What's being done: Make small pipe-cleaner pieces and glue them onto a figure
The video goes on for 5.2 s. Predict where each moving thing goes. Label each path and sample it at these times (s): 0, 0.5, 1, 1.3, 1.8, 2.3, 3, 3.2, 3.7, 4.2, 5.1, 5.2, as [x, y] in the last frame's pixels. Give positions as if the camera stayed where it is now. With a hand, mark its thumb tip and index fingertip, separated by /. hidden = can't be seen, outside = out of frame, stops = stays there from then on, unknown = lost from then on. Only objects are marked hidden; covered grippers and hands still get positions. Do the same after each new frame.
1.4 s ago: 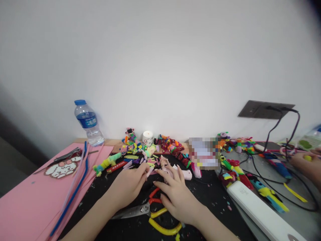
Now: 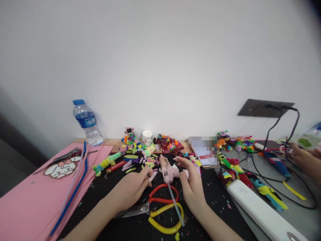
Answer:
short pale pink pipe-cleaner piece: [153, 176] [152, 173] [152, 174] [148, 171] [150, 176] [150, 178] [151, 181] [151, 181] [151, 186] [152, 185] [154, 181] [155, 181]
left hand: [149, 177]/[152, 180] [147, 175]/[150, 177] [149, 175]/[151, 178] [145, 172]/[147, 174] [145, 178]/[149, 179] [145, 180]/[148, 180] [145, 184]/[148, 185] [146, 183]/[148, 185] [149, 185]/[150, 187] [145, 184]/[150, 183] [148, 187]/[145, 190] [148, 183]/[148, 184]
right hand: [181, 170]/[178, 159] [176, 173]/[171, 170] [165, 194]/[155, 192] [164, 194]/[154, 192] [165, 194]/[155, 192] [165, 195]/[156, 192] [172, 179]/[166, 176] [173, 176]/[170, 172] [161, 185]/[159, 188] [162, 185]/[158, 187] [164, 183]/[160, 186] [165, 183]/[161, 185]

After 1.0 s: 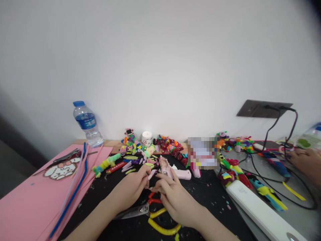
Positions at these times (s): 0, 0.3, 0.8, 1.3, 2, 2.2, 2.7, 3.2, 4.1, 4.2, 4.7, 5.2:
short pale pink pipe-cleaner piece: [151, 175] [148, 172] [150, 176] [150, 178] [150, 182] [151, 182] [151, 187] [152, 185] [154, 182] [155, 181] [157, 179] [157, 174]
left hand: [148, 176]/[151, 179] [144, 173]/[147, 174] [145, 179]/[149, 179] [144, 181]/[148, 181] [145, 184]/[148, 185] [146, 184]/[147, 186] [148, 186]/[150, 188] [145, 185]/[150, 183] [147, 188]/[144, 191] [148, 184]/[147, 185] [151, 179]/[156, 186] [153, 174]/[156, 179]
right hand: [165, 195]/[155, 193] [164, 195]/[154, 193] [164, 195]/[155, 192] [164, 195]/[155, 193] [172, 180]/[165, 176] [173, 177]/[169, 173] [160, 186]/[158, 188] [161, 186]/[158, 188] [163, 184]/[159, 187] [165, 183]/[161, 186] [168, 182]/[165, 184] [170, 180]/[167, 181]

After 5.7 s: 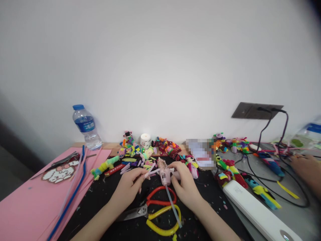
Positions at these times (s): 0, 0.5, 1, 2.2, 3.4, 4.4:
pale pink hot glue gun: [166, 173] [172, 170] [172, 176] [172, 176] [173, 174] [171, 178]
short pale pink pipe-cleaner piece: [153, 172] [147, 168] [148, 170] stops
left hand: [147, 174]/[150, 178] [143, 171]/[144, 174] [144, 174]/[147, 178] [144, 175]/[147, 179] [143, 175]/[147, 174] [143, 175]/[148, 175]
right hand: [175, 177]/[169, 170] [175, 175]/[172, 167] [168, 181]/[174, 184] [168, 180]/[169, 182] [169, 178]/[170, 178] [166, 182]/[167, 181]

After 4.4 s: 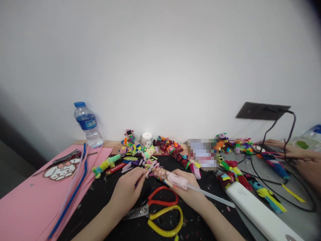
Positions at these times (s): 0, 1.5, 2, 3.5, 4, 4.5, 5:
pale pink hot glue gun: [174, 179] [173, 178] [177, 169] [166, 168] stops
short pale pink pipe-cleaner piece: [150, 170] [149, 170] [149, 167] [158, 185] stops
left hand: [145, 175]/[149, 175] [144, 174]/[149, 173] [143, 173]/[147, 173] [156, 187]/[156, 193] stops
right hand: [168, 183]/[169, 181] [169, 182]/[169, 181] [175, 172]/[174, 170] [168, 185]/[161, 178] [166, 185]/[161, 182] stops

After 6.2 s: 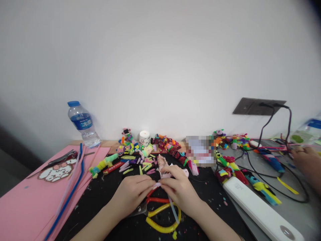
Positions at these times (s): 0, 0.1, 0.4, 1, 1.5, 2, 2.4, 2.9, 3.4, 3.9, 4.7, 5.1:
short pale pink pipe-cleaner piece: [156, 185] [157, 185] [156, 185] [156, 185] [158, 183] [158, 182] [158, 183] [164, 173] stops
left hand: [154, 186]/[157, 187] [153, 186]/[157, 187] [154, 186]/[158, 187] [154, 186]/[159, 187] [154, 185]/[159, 186] [152, 184]/[157, 185] [152, 183]/[158, 187] [141, 171]/[146, 166] [144, 170]/[149, 168] [144, 170]/[148, 168] [147, 176]/[151, 175] [144, 172]/[146, 171]
right hand: [163, 183]/[159, 184] [163, 183]/[159, 184] [163, 182]/[158, 182] [163, 183]/[158, 182] [164, 182]/[159, 180] [166, 180]/[162, 181] [166, 180]/[163, 183] [172, 173]/[169, 175] stops

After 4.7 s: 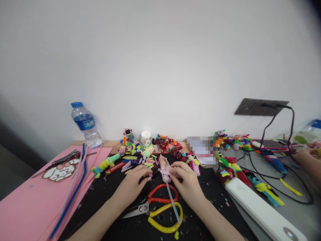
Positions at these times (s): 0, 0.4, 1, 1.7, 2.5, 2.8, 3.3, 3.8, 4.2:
short pale pink pipe-cleaner piece: [165, 172] [166, 172] [160, 182] [159, 179] [165, 176] hidden hidden hidden hidden
short bright pink pipe-cleaner piece: [150, 176] [150, 168] [161, 178] [148, 169] hidden hidden hidden hidden hidden
short lilac-pink pipe-cleaner piece: hidden hidden hidden hidden [147, 179] [143, 189] [152, 186] [149, 190] [148, 184]
left hand: [148, 176]/[153, 176] [145, 172]/[148, 171] [156, 179]/[158, 179] [146, 169]/[148, 168] [145, 175]/[152, 172] [147, 176]/[152, 174] [151, 180]/[156, 175] [148, 177]/[156, 175] [148, 176]/[155, 173]
right hand: [173, 174]/[169, 174] [174, 174]/[170, 174] [168, 181]/[166, 182] [167, 179]/[164, 180] [163, 182]/[160, 185] [166, 179]/[163, 181] [165, 181]/[162, 182] [159, 190]/[153, 191] [160, 187]/[154, 183]

